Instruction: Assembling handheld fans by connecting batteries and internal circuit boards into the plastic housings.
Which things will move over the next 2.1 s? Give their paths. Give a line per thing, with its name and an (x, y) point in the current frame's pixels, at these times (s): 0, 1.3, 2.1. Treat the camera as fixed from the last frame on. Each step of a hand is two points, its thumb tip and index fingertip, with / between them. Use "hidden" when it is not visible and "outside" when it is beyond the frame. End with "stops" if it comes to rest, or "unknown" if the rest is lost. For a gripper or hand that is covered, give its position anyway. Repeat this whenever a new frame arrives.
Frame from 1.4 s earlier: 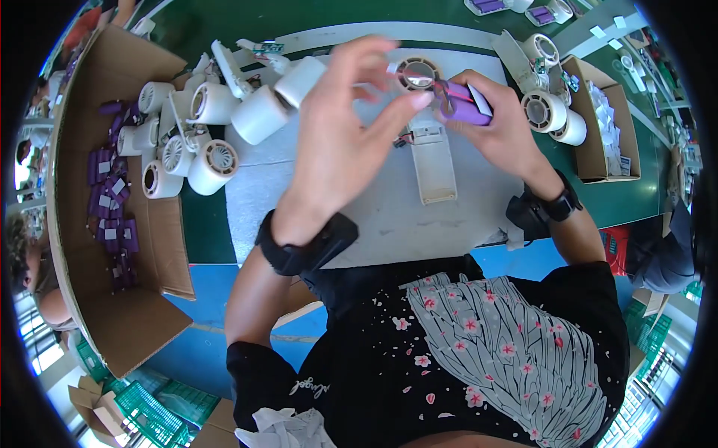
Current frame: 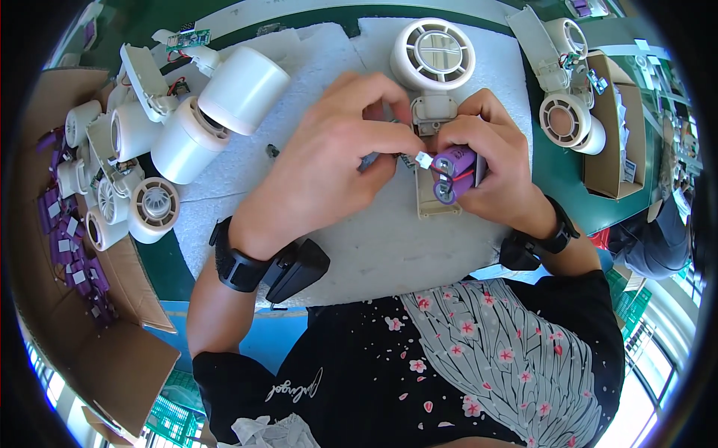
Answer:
purple battery pack with wire lead: (455, 174) (493, 149) (486, 157)
small green circuit board: (406, 160) (406, 138) (414, 107)
left hand: (381, 151)/(419, 139) (409, 155)/(429, 134) (407, 146)/(419, 130)
right hand: (437, 165)/(441, 149) (449, 152)/(457, 117) (441, 148)/(437, 134)

